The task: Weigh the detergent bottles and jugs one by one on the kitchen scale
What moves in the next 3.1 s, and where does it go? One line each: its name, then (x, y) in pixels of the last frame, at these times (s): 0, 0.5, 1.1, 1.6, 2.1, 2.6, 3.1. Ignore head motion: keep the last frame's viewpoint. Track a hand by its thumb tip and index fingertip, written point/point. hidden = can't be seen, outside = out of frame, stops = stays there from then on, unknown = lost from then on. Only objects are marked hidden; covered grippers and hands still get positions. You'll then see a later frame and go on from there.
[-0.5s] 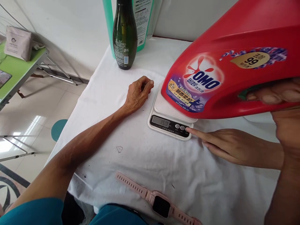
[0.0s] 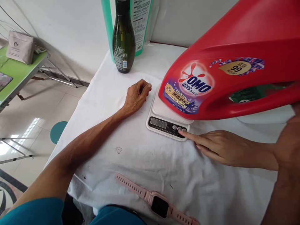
right hand: (192, 143)/(176, 133) (193, 136)/(177, 124) (196, 150)/(181, 133) unknown

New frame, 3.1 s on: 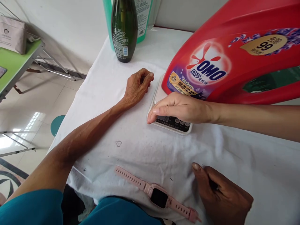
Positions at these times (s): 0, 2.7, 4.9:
left hand: (155, 70)/(151, 82) (154, 99)/(154, 74) (144, 87)/(145, 82)
right hand: (193, 164)/(204, 186) (244, 138)/(242, 136) outside

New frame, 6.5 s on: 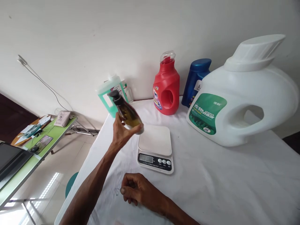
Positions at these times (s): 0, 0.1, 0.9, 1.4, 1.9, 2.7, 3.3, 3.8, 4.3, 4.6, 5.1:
dark green pump bottle: (127, 114) (139, 116) (152, 122) (152, 122) (152, 122) (152, 122) (151, 123) (171, 107) (173, 110) (177, 110) (180, 110)
left hand: (142, 124)/(127, 115) (154, 130)/(137, 118) (140, 123)/(140, 120) (132, 122)/(136, 129) (134, 123)/(138, 130) (135, 126)/(137, 130) (135, 127)/(137, 132) stops
right hand: (121, 192)/(126, 193) (121, 193)/(126, 193) (119, 188)/(125, 190) (119, 185)/(125, 188) (120, 185)/(125, 190) (140, 162)/(147, 154) (136, 121)/(149, 112) (158, 105)/(168, 94) (161, 108)/(172, 98) (165, 109)/(178, 99) (166, 109)/(184, 94)

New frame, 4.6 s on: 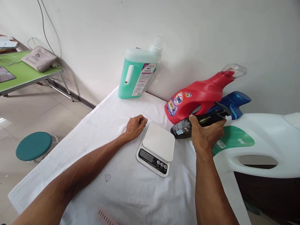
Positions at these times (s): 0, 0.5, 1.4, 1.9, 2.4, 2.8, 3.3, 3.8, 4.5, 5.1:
translucent jug of green liquid: (139, 72) (139, 72) (139, 72) (139, 72) (136, 86) (192, 100) (200, 116) stops
left hand: (146, 119)/(145, 125) (146, 120)/(145, 125) (130, 88)/(123, 89) (140, 65)/(130, 74) (136, 80)/(117, 89) (205, 93)/(156, 102) (206, 112)/(170, 116) (210, 116)/(170, 119) (139, 96)/(140, 109) (138, 106)/(133, 120)
right hand: (188, 117)/(209, 115) (190, 117)/(221, 114) (150, 124)/(152, 126) (134, 188)/(145, 198) (139, 189)/(148, 195) (141, 189)/(148, 195) (140, 189)/(150, 195) (140, 189)/(150, 195) (140, 189)/(148, 195) (138, 189)/(146, 194)

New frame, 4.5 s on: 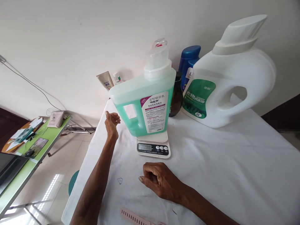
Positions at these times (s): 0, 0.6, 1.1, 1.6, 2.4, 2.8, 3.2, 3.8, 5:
translucent jug of green liquid: (146, 100) (146, 100) (146, 100) (146, 100) (146, 100) (146, 100) (149, 99) (152, 97) hidden
left hand: (106, 110)/(118, 117) (115, 116)/(122, 126) (117, 115)/(122, 126) (118, 115)/(123, 126) (118, 115)/(123, 126) (114, 114)/(121, 124) (118, 109)/(130, 114) (142, 98)/(127, 115) unknown

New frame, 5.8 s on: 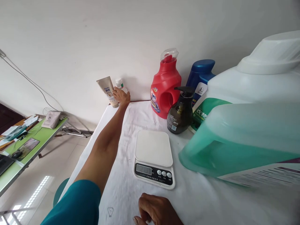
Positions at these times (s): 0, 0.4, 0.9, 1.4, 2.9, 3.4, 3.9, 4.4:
small clear bottle with white cap: (121, 87) (126, 88) (139, 111) (157, 134) (151, 128) (151, 128) (151, 128) (145, 128)
left hand: (128, 94)/(117, 88) (130, 95)/(123, 90) (146, 116)/(134, 104) (162, 138)/(147, 122) (126, 128)/(129, 134) (128, 129)/(130, 134) (135, 124)/(132, 118) (164, 140)/(148, 127)
right hand: (140, 221)/(145, 221) (139, 222)/(145, 221) (138, 220)/(147, 223) (137, 218)/(147, 223) (136, 214)/(145, 224) stops

